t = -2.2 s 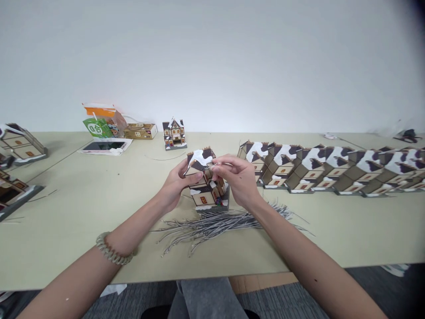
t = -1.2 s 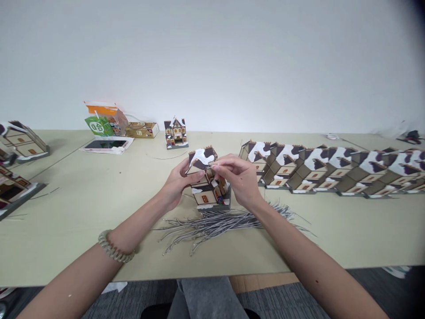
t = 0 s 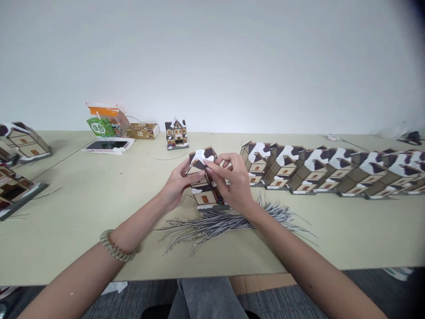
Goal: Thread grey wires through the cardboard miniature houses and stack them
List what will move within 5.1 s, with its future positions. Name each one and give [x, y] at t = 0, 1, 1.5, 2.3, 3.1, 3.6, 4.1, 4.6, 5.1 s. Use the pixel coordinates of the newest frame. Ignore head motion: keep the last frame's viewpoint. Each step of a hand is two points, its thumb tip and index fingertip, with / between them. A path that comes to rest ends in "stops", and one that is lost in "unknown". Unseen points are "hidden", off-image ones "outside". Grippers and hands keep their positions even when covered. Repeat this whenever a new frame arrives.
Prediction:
cardboard miniature house with snowy roof: [209, 179] [209, 180] [213, 178] [211, 167] [186, 163] [158, 162] [159, 163] [115, 168] [11, 182]
left hand: [206, 171]/[204, 156] [206, 172]/[203, 155] [209, 175]/[207, 155] [212, 179]/[195, 145] [188, 164]/[180, 141] [161, 160]/[157, 140] [167, 154]/[169, 142] [145, 177]/[154, 180] [61, 194]/[80, 192]
right hand: [213, 170]/[203, 163] [215, 169]/[208, 172] [215, 168]/[213, 171] [216, 169]/[215, 173] [226, 159]/[219, 155] [218, 164]/[212, 161] [214, 167]/[207, 164] [211, 172]/[204, 167] [210, 173]/[202, 167]

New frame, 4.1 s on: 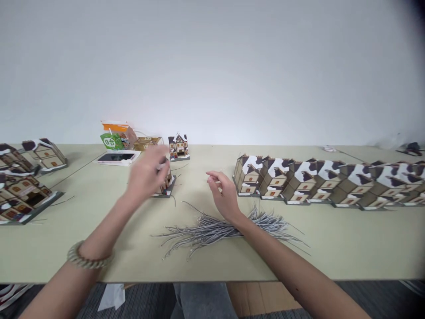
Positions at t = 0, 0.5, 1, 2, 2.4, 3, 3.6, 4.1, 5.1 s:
cardboard miniature house with snowy roof: [163, 175] [128, 178] [48, 189] [53, 188] stops
cardboard miniature house with snowy roof: [248, 175] [248, 175] [248, 175] [256, 171] [237, 167] [209, 161] [199, 169] [177, 172] [180, 178]
cardboard miniature house with snowy roof: [274, 178] [274, 178] [274, 178] [274, 178] [274, 178] [238, 172] [237, 174] [250, 172] [240, 176]
left hand: [170, 166]/[173, 156] [150, 186]/[158, 190] [79, 201]/[94, 200] [259, 173]/[235, 150] unknown
right hand: [211, 178]/[205, 175] [208, 182]/[203, 178] [207, 183]/[201, 178] [219, 191]/[211, 178] [215, 187]/[210, 175] [210, 184]/[211, 186] [227, 165]/[252, 149] [241, 161]/[264, 146] [237, 169]/[239, 153]

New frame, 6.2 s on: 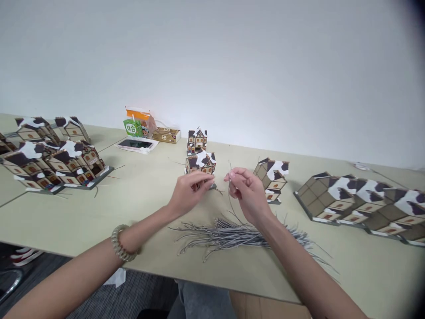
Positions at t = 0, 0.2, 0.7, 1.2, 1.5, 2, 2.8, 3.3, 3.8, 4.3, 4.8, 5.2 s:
cardboard miniature house with snowy roof: [201, 168] [201, 168] [201, 168] [201, 168] [201, 168] [201, 168] [201, 168] [203, 173] [226, 194] stops
thin grey wire: [230, 193] [227, 187] [232, 180] [232, 181] [233, 181] [242, 180] [248, 182] [264, 184] [278, 198] [268, 206] [269, 203] [264, 205]
left hand: [213, 182]/[216, 179] [226, 196]/[230, 197] [225, 192]/[227, 195] [224, 192]/[224, 200] [224, 194]/[225, 199] [226, 200]/[224, 208] [218, 190]/[216, 192] [198, 174]/[194, 155] [221, 192]/[218, 173] stops
right hand: [229, 172]/[230, 175] [236, 168]/[236, 169] [252, 162]/[250, 162] [249, 163]/[247, 165] [249, 164]/[247, 166] [277, 156]/[275, 160] [219, 188]/[220, 187] [231, 177]/[233, 176] [235, 180]/[237, 175] [232, 183]/[233, 181] [232, 182]/[233, 179] [228, 184]/[229, 182]

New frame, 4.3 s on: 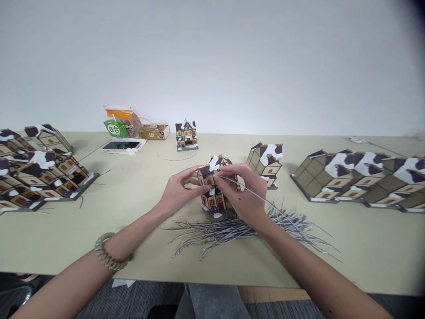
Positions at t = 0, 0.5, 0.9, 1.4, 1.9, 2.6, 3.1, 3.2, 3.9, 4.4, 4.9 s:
thin grey wire: [259, 197] [260, 193] [256, 196] [227, 212] [247, 208] [251, 209] [246, 218] [248, 221] [245, 216] [240, 212] [232, 213]
left hand: [211, 188]/[208, 167] [211, 188]/[208, 168] [212, 188]/[208, 169] [212, 187]/[209, 169] [212, 186]/[208, 169] [211, 187]/[208, 169] [210, 188]/[208, 170] [210, 188]/[208, 170] [211, 189]/[208, 170] [209, 190]/[206, 166] [215, 201]/[218, 182]
right hand: [220, 176]/[220, 173] [220, 175]/[220, 171] [216, 177]/[216, 175] [210, 182]/[208, 178] [214, 177]/[207, 177] [216, 177]/[210, 178] [215, 178]/[209, 180] [215, 179]/[210, 181] [215, 178]/[208, 178] [213, 179]/[207, 179] [211, 181]/[204, 180]

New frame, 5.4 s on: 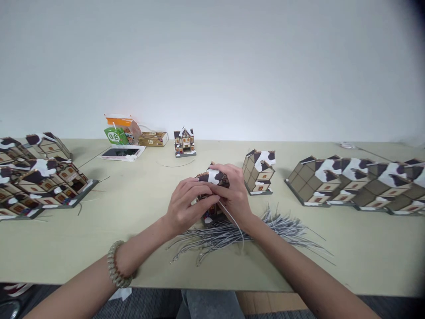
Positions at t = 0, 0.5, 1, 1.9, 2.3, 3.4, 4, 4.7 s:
thin grey wire: [231, 217] [235, 199] [222, 216] [225, 210] [223, 204] [215, 188] stops
left hand: [212, 198]/[219, 200] [203, 185]/[207, 184] [200, 181]/[203, 179] [201, 185]/[207, 181] stops
right hand: [210, 188]/[200, 186] [208, 189]/[200, 173] [211, 189]/[203, 188] [210, 188]/[205, 191] [207, 189]/[205, 188] [217, 192]/[215, 192] [220, 189]/[217, 188] [220, 188]/[216, 189]

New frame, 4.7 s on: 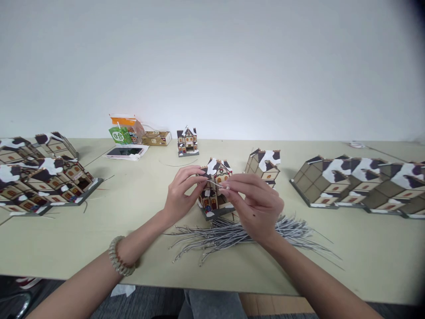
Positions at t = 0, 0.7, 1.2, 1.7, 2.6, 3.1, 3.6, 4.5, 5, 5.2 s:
right hand: [223, 188]/[219, 189] [226, 184]/[222, 187] [226, 185]/[222, 187] [228, 183]/[223, 183] [228, 183]/[228, 180] [227, 184]/[226, 181] [219, 187]/[216, 185] [217, 183]/[218, 179] stops

